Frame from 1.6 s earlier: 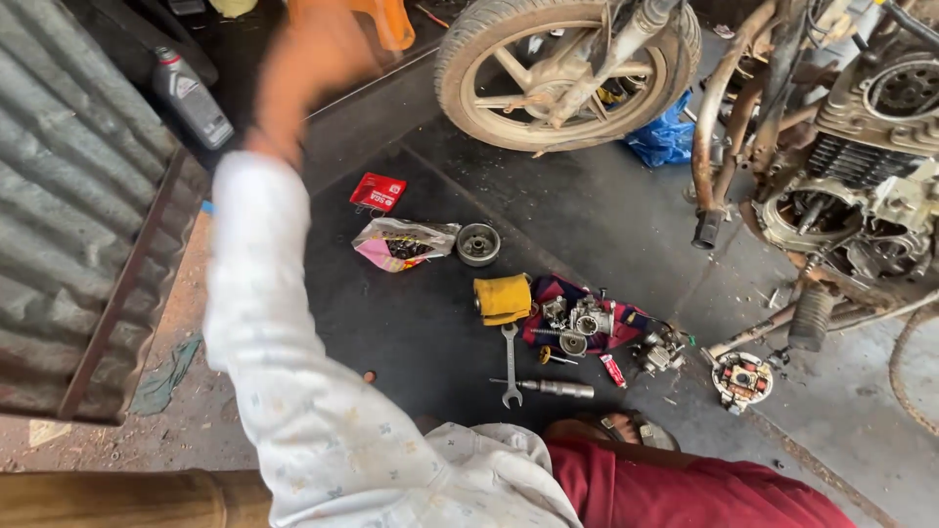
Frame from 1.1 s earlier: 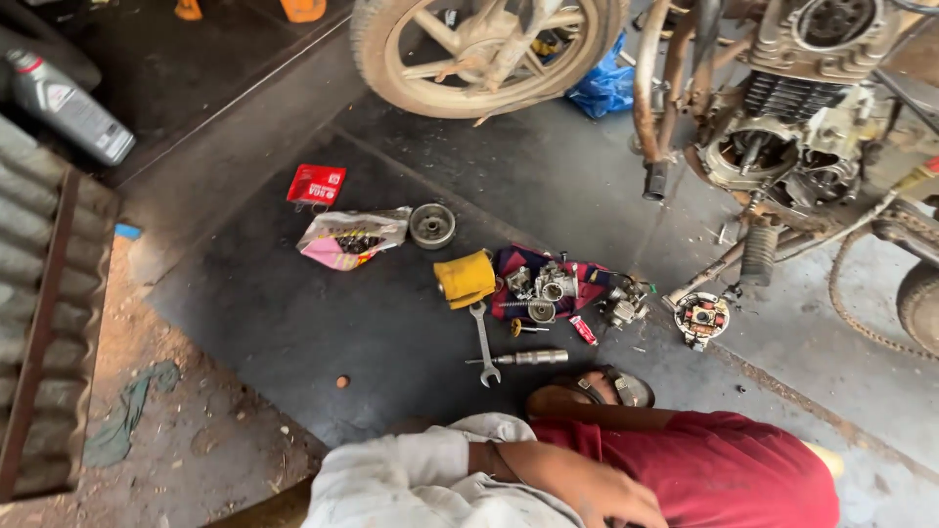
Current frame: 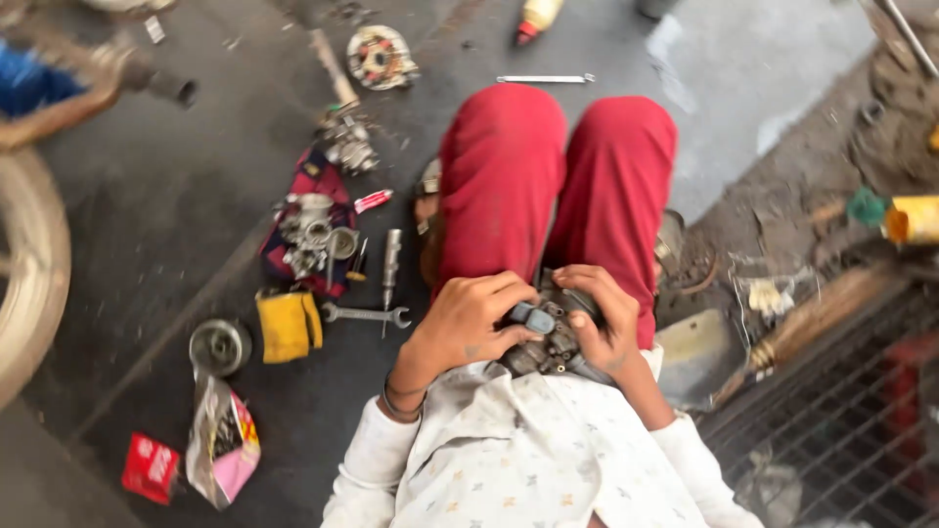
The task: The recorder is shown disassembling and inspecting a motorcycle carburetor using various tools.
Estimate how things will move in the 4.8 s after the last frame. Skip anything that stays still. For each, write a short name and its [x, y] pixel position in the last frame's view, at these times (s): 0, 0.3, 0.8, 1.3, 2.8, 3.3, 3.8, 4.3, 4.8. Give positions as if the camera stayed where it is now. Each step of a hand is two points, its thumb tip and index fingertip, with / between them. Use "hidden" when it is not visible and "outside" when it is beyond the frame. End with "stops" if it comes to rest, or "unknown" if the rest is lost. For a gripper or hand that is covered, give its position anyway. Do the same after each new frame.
metal carburetor with black sensor: [546, 329] [559, 329] [558, 298] [580, 220] [580, 233] [590, 221] [614, 226] [610, 219] [601, 217]
left hand: [533, 334]/[533, 302] [548, 339]/[535, 302] [565, 310]/[530, 292] [609, 263]/[568, 204] [580, 225]/[574, 207] [584, 219]/[574, 200] [579, 228]/[572, 203] [586, 241]/[574, 202] [591, 232]/[575, 198]
right hand: [567, 310]/[567, 280] [576, 299]/[572, 284] [601, 256]/[573, 254] [658, 184]/[611, 162] [619, 240]/[608, 215] [636, 232]/[634, 220] [664, 248]/[646, 231] [633, 249]/[636, 227] [633, 249]/[626, 224]

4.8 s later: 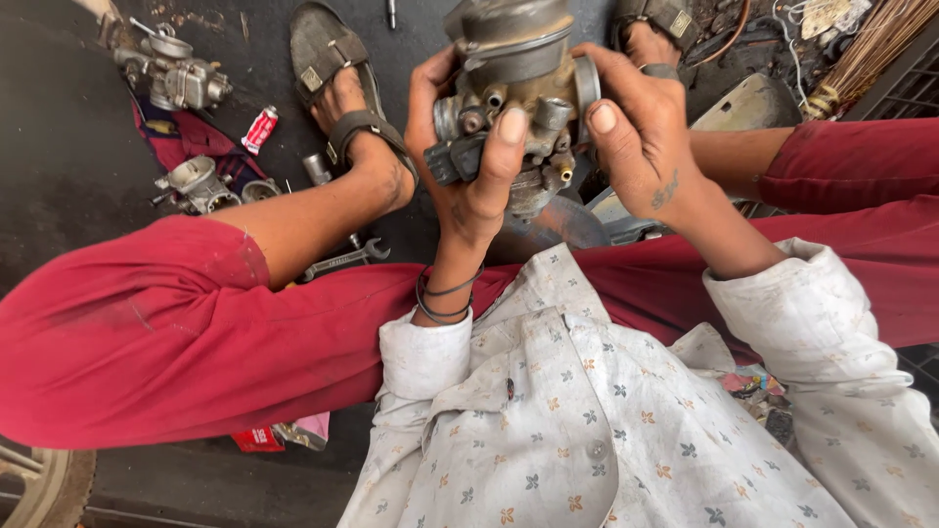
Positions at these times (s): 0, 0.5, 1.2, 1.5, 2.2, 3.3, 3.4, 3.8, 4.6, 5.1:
metal carburetor with black sensor: [514, 106] [440, 106] [514, 129] [570, 229] [618, 220] [534, 268] stops
green-handled screwdriver: hidden hidden outside [879, 103] [898, 174] [715, 351] [698, 323] [695, 334] [712, 385] [688, 410]
left hand: [515, 126]/[475, 58] [412, 115]/[374, 76] [470, 111]/[457, 83] [564, 204]/[516, 174] [600, 252]/[602, 194] [665, 320]/[749, 267] [685, 318]/[788, 269] [725, 302]/[708, 261] [705, 349]/[691, 354] [675, 323]/[645, 306]
right hand: [597, 107]/[574, 53] outside outside outside outside/[926, 139] [845, 393]/[807, 396] [841, 404]/[799, 405] [877, 454]/[774, 436] [705, 371]/[685, 346] [656, 413]/[645, 429]

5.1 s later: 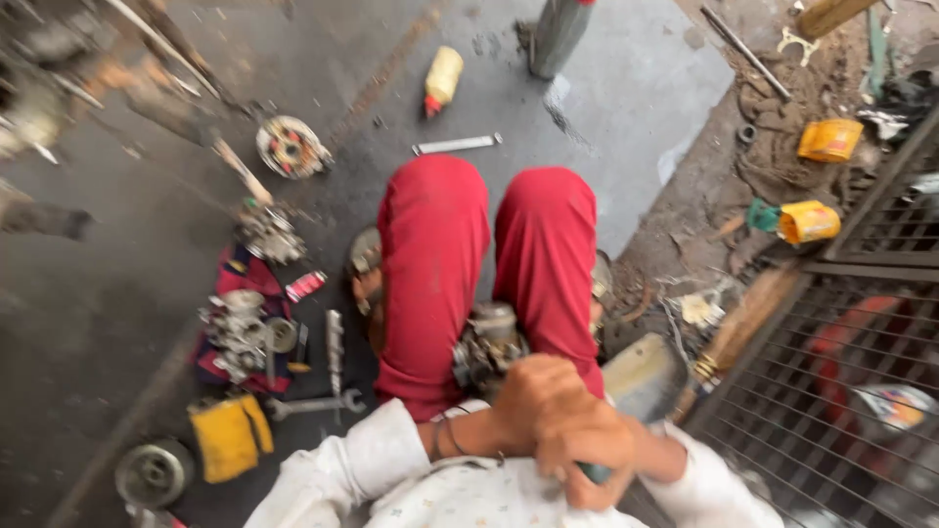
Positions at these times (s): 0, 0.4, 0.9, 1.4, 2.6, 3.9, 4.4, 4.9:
metal carburetor with black sensor: [490, 348] [490, 348] [501, 343] [508, 346] [518, 346] [516, 343] stops
green-handled screwdriver: [591, 466] [586, 441] [574, 442] [570, 434] [583, 476] [558, 440] [551, 440] [557, 450]
left hand: [591, 423]/[572, 406] [544, 455]/[559, 403] [554, 424]/[559, 390] [534, 415]/[549, 398] [533, 412]/[557, 403] [539, 416]/[535, 404] [534, 413]/[537, 406] [525, 415]/[554, 409]
right hand: [568, 448]/[560, 456] [568, 478]/[566, 490] [608, 429]/[571, 440] [582, 451]/[562, 464] [603, 509]/[575, 480] [545, 426]/[577, 365] [543, 432]/[577, 361] [550, 437]/[578, 352]

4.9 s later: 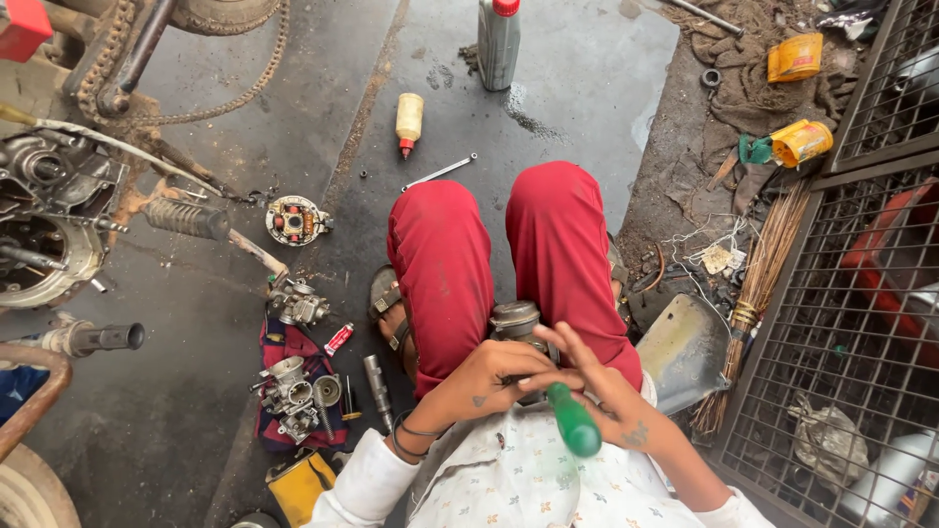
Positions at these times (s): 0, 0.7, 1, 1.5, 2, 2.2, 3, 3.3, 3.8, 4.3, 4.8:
metal carburetor with black sensor: [516, 329] [518, 329] [508, 329] [532, 317] [533, 302] [532, 282] [553, 311] stops
green-handled screwdriver: [569, 415] [575, 405] [586, 394] [594, 399] [602, 385] [618, 351] [619, 346] [587, 373] [649, 346] [608, 381] [595, 364]
hex key set in holder: hidden hidden hidden hidden hidden hidden hidden outside [407, 202] [381, 202] [381, 202]
left hand: [534, 392]/[558, 377] [542, 385]/[560, 378] [547, 383]/[538, 372] [544, 385]/[548, 379] [544, 385]/[550, 369] [563, 377]/[556, 359] unknown
right hand: [561, 405]/[563, 318] [566, 406]/[564, 328] [553, 404]/[576, 319] [572, 397]/[572, 324] [568, 373]/[584, 313] [580, 357]/[588, 298] [594, 350]/[579, 314] [528, 374]/[531, 366] [573, 343]/[568, 335] [567, 348]/[559, 329] [560, 331]/[555, 316]

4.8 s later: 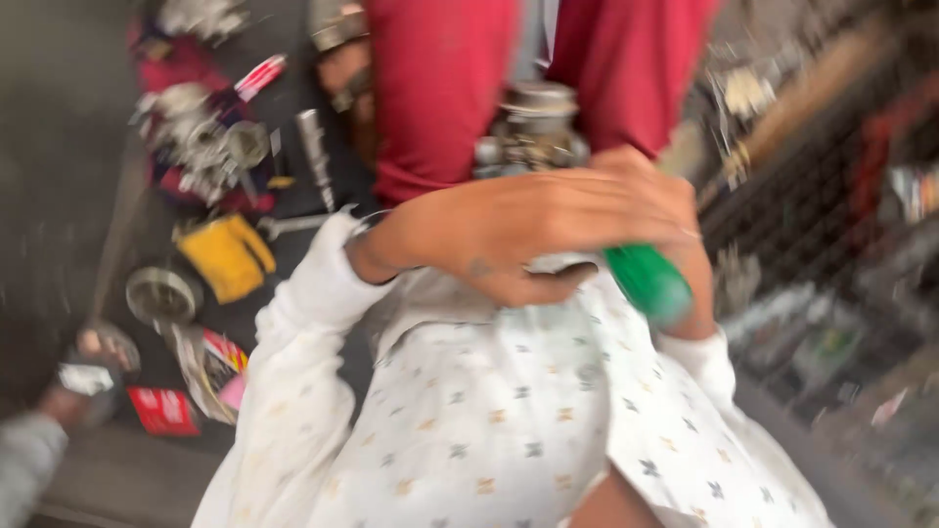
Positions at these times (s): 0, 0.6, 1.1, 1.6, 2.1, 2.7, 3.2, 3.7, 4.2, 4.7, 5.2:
metal carburetor with black sensor: [534, 135] [534, 135] [569, 116] [572, 117] [567, 123] [531, 130] [535, 137] [538, 138] [538, 134] [552, 130] [571, 144]
green-handled screwdriver: [640, 276] [654, 226] [649, 230] [675, 246] [655, 264] [682, 259] [684, 243] [686, 265] [690, 264] [679, 249] [699, 273]
left hand: [596, 277]/[681, 244] [697, 248]/[672, 176] [649, 250]/[685, 205] [636, 232]/[664, 196] [614, 207]/[627, 189] [601, 221]/[605, 204] [594, 231]/[620, 219] [603, 250]/[627, 221] [607, 233]/[599, 221] [618, 238]/[628, 220] [626, 248]/[659, 229]
right hand: [607, 222]/[605, 200] [611, 223]/[613, 195] [654, 196]/[672, 159] [638, 284]/[712, 219] [672, 283]/[716, 227] [657, 274]/[675, 212] [749, 269]/[672, 245] [724, 281]/[668, 271] [718, 271]/[671, 270] [743, 267]/[709, 246] [626, 290]/[697, 229]

